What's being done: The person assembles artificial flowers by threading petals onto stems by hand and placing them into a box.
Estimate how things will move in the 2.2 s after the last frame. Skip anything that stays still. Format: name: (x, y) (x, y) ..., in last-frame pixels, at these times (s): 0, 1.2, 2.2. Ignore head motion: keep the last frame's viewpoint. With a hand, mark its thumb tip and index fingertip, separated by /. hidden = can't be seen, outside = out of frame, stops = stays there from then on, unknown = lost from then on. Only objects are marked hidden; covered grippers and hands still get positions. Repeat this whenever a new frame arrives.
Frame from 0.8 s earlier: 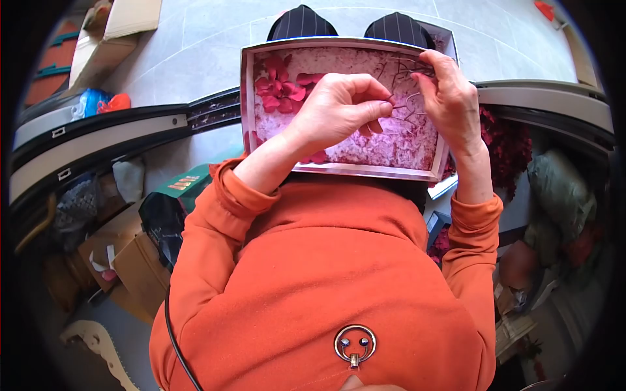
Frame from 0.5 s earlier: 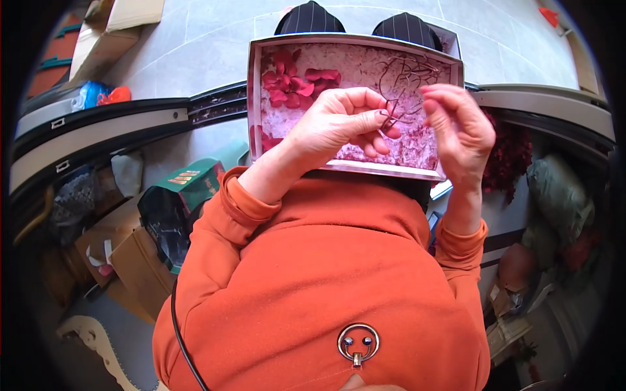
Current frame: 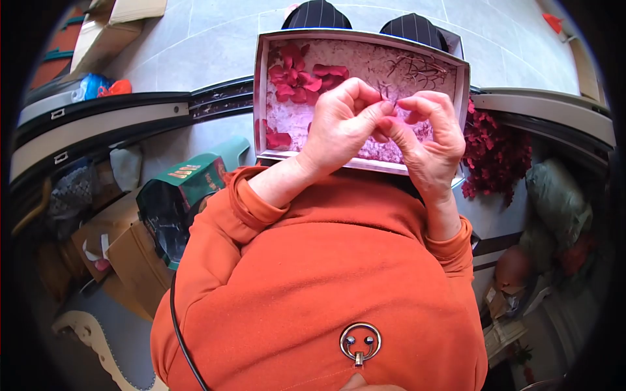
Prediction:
thin dark branched flower stem: (390, 102) (442, 121) (384, 116)
red fabric flower petal: (322, 144) (322, 144) (365, 121)
left hand: (387, 102)/(382, 103) (405, 161)/(402, 162) (367, 113)/(372, 114)
right hand: (382, 121)/(402, 105) (452, 131)/(440, 136) (380, 124)/(383, 119)

